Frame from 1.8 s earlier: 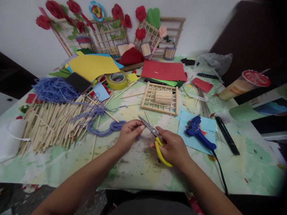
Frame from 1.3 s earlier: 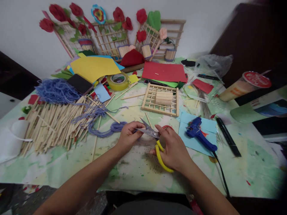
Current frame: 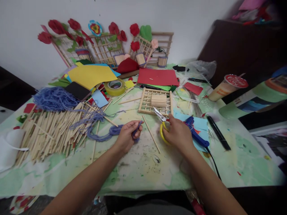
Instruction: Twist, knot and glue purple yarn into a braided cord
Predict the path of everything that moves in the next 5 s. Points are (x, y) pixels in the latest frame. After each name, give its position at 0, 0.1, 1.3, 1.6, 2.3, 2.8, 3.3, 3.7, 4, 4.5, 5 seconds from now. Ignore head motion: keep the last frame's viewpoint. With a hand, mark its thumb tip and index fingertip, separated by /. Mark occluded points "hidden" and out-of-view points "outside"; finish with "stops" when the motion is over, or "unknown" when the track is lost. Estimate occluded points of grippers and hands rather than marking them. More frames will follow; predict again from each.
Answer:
scissors with yellow and red handles: (164, 122) (163, 123) (163, 122) (166, 124) (123, 98) (126, 100) stops
blue hot glue gun: (195, 131) (195, 131) (195, 131) (195, 131) (195, 131) (188, 127) (188, 130) (171, 128) (163, 133) (163, 136) (163, 137)
left hand: (141, 123)/(143, 123) (142, 123)/(143, 123) (146, 127)/(146, 130) (144, 125)/(144, 129) (132, 118)/(133, 120) (138, 121)/(138, 123) (148, 126)/(147, 127) (152, 120)/(152, 120) (148, 119)/(148, 118) (148, 120)/(146, 120) (149, 121)/(146, 121)
right hand: (165, 128)/(169, 115) (165, 128)/(168, 115) (164, 130)/(165, 120) (172, 134)/(169, 122) (127, 104)/(124, 98) (183, 126)/(186, 119) (195, 141)/(195, 131) (169, 134)/(173, 136) (160, 137)/(161, 136) (158, 139)/(162, 140) (159, 140)/(163, 141)

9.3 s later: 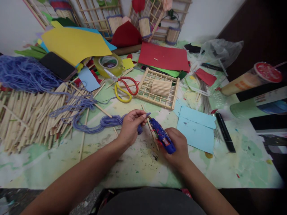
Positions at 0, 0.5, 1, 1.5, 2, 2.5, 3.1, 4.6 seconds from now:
blue hot glue gun: (161, 135) (164, 134) (162, 134) (161, 135) (162, 134) (221, 110) (203, 125) (225, 149)
long bundle of purple yarn strands: (108, 121) (108, 121) (108, 121) (108, 122) (109, 121) (111, 122) (111, 123) (108, 133)
left hand: (148, 115)/(145, 114) (148, 116)/(146, 114) (148, 115)/(145, 114) (148, 115)/(145, 113) (148, 115)/(145, 113) (149, 115)/(145, 113) (150, 116)/(145, 114) (152, 122)/(146, 116)
right hand: (157, 140)/(162, 140) (159, 139)/(163, 139) (159, 139)/(163, 139) (159, 140)/(162, 139) (160, 139)/(162, 139) (201, 115)/(210, 120) (197, 132)/(201, 128) (161, 125)/(160, 130)

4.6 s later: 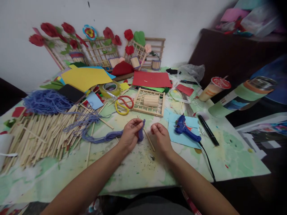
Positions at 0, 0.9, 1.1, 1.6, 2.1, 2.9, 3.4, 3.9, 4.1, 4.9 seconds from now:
scissors with yellow and red handles: (121, 102) (121, 102) (121, 102) (121, 102) (121, 102) (118, 102) (139, 82) (142, 86) stops
long bundle of purple yarn strands: (112, 136) (115, 138) (116, 137) (112, 140) (131, 132) (129, 130) (129, 128) (130, 127) (126, 132) (112, 141)
roll of yellowish clear tape: (110, 90) (110, 90) (110, 90) (110, 90) (110, 90) (110, 90) (110, 90) (107, 90) (108, 85) (151, 116)
thin wooden stick: (149, 139) (149, 139) (149, 139) (150, 140) (153, 116) (161, 119) (165, 120) stops
left hand: (145, 124)/(140, 121) (148, 127)/(144, 124) (146, 126)/(143, 124) (142, 123)/(138, 121) (126, 115)/(125, 115) (122, 115)/(120, 114) (124, 114)/(122, 114) (124, 114)/(122, 115) (126, 113)/(123, 117) (142, 132)/(140, 134)
right hand: (152, 126)/(152, 131) (146, 133)/(149, 128) (149, 131)/(150, 128) (148, 131)/(148, 130) (160, 126)/(160, 129) (123, 105)/(121, 99) (139, 72)/(140, 71) (113, 94)/(111, 92) (115, 90)/(115, 90) (153, 126)/(152, 125)

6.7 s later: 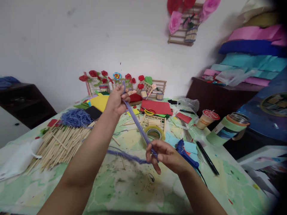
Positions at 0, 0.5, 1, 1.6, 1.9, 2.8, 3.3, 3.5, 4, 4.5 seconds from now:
long bundle of purple yarn strands: (144, 136) (134, 152) (126, 165) (132, 154) (129, 157) (130, 161) stops

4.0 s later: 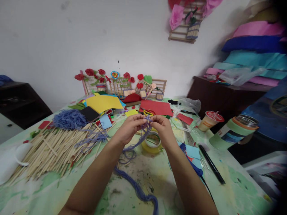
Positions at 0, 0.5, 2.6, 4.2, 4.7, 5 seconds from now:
long bundle of purple yarn strands: (125, 174) (125, 173) (139, 126) (141, 136) (145, 130) (144, 128)
right hand: (151, 124)/(151, 124) (150, 124)/(150, 124) (159, 120)/(158, 125) (161, 115)/(161, 111) (162, 115)/(162, 111) (177, 114)/(177, 109)

